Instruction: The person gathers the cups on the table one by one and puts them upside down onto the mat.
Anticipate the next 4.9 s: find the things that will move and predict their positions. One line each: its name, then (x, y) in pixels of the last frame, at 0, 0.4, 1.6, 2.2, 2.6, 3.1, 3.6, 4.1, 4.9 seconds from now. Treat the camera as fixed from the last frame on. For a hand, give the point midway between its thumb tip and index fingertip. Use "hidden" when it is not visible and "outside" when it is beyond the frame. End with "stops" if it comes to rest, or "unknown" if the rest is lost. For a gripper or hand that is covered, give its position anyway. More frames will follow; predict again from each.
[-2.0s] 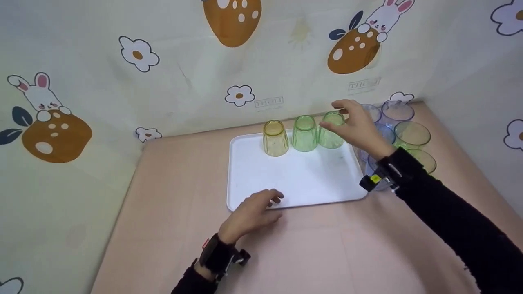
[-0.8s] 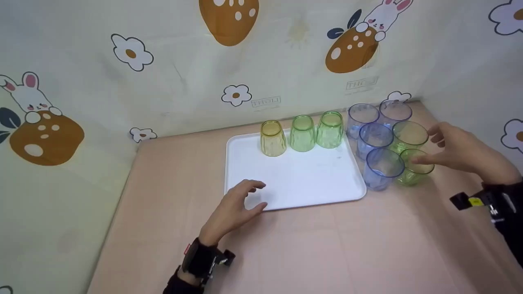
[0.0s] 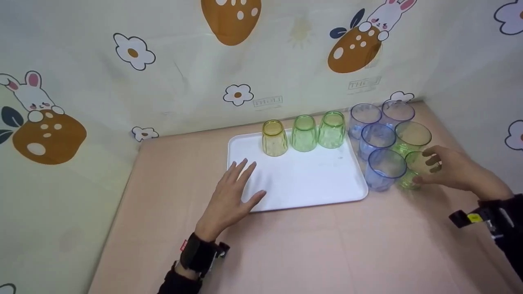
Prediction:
small green cup: (417, 170) (434, 158) (395, 134) (355, 149) (336, 154) (317, 162) (305, 169) (302, 173) (264, 161)
left hand: (257, 180) (254, 181) (262, 183) (272, 179) (283, 168) (292, 162) (296, 167) (294, 171) (258, 159)
right hand: (415, 169) (435, 157) (397, 134) (358, 150) (341, 155) (324, 163) (313, 170) (310, 177) (331, 167)

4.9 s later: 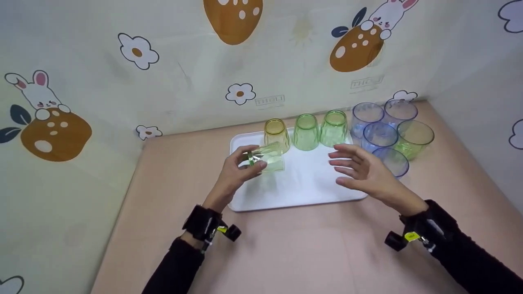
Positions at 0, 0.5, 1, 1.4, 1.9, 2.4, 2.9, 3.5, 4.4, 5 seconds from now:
small green cup: (266, 159) (252, 154) (242, 151) (242, 149) (242, 149) (242, 148) (245, 144) (248, 142) stops
left hand: (259, 158) (247, 154) (236, 149) (237, 146) (237, 144) (236, 142) (242, 138) (247, 136) stops
right hand: (332, 166) (358, 156) (375, 152) (382, 152) (396, 153) (400, 152) (401, 152) (400, 153) stops

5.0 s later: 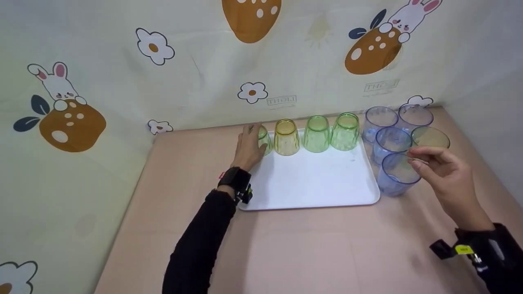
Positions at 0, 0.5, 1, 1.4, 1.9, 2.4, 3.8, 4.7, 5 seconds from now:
blue translucent cup: (398, 174) (398, 174) (398, 174) (398, 174) (398, 174) (395, 174) (398, 180) (383, 162) (373, 159)
left hand: (261, 136) (257, 139) (253, 154) (258, 169) (259, 175) (261, 179) (266, 185) (273, 180) (284, 180)
right hand: (411, 161) (407, 161) (394, 162) (390, 163) (389, 166) (392, 172) (399, 181) (391, 164) (382, 160)

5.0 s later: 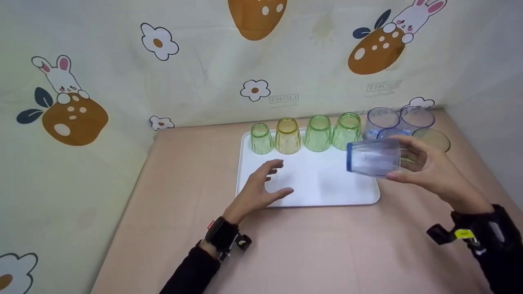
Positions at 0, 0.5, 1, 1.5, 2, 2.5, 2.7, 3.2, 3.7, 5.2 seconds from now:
blue translucent cup: (375, 158) (354, 163) (342, 169) (338, 172) (339, 173) (332, 173) (323, 173) (301, 172) (279, 168) (257, 159)
left hand: (285, 177) (304, 171) (315, 172) (322, 174) (323, 175) (317, 175) (311, 176) (293, 174) (274, 168) (255, 155)
right hand: (384, 159) (362, 165) (351, 171) (346, 174) (347, 175) (360, 167) (374, 157) (403, 146) (432, 137) (433, 137)

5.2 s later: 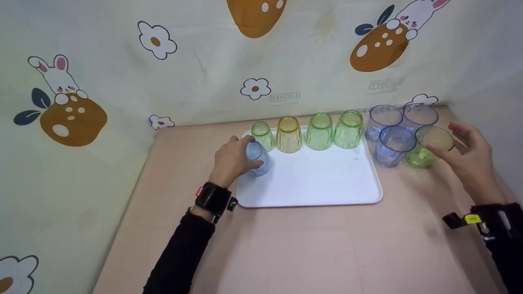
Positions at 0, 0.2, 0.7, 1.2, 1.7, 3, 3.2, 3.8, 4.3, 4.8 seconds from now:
large green cup: (428, 147) (428, 147) (428, 147) (428, 147) (429, 146) (442, 143) (449, 139) (445, 125) (420, 125) (391, 129)
left hand: (255, 155) (255, 154) (255, 153) (253, 152) (261, 157) (285, 188) (285, 189) (286, 186) (289, 184) (300, 173)
right hand: (437, 136) (436, 136) (434, 138) (429, 140) (428, 138) (443, 137) (450, 132) (455, 122) (429, 123) (399, 128)

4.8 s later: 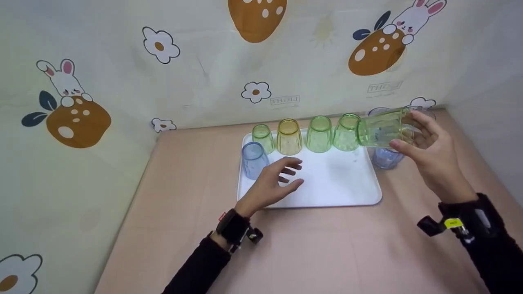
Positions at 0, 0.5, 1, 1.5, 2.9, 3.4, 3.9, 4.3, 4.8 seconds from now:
large green cup: (387, 129) (358, 142) (340, 158) (333, 164) (309, 153) (297, 147) (296, 158) (290, 163) (288, 163)
left hand: (300, 174) (307, 160) (313, 159) (317, 165) (294, 153) (290, 146) (293, 155) (290, 157) (289, 156)
right hand: (396, 130) (371, 142) (354, 156) (346, 164) (385, 145) (401, 141) stops

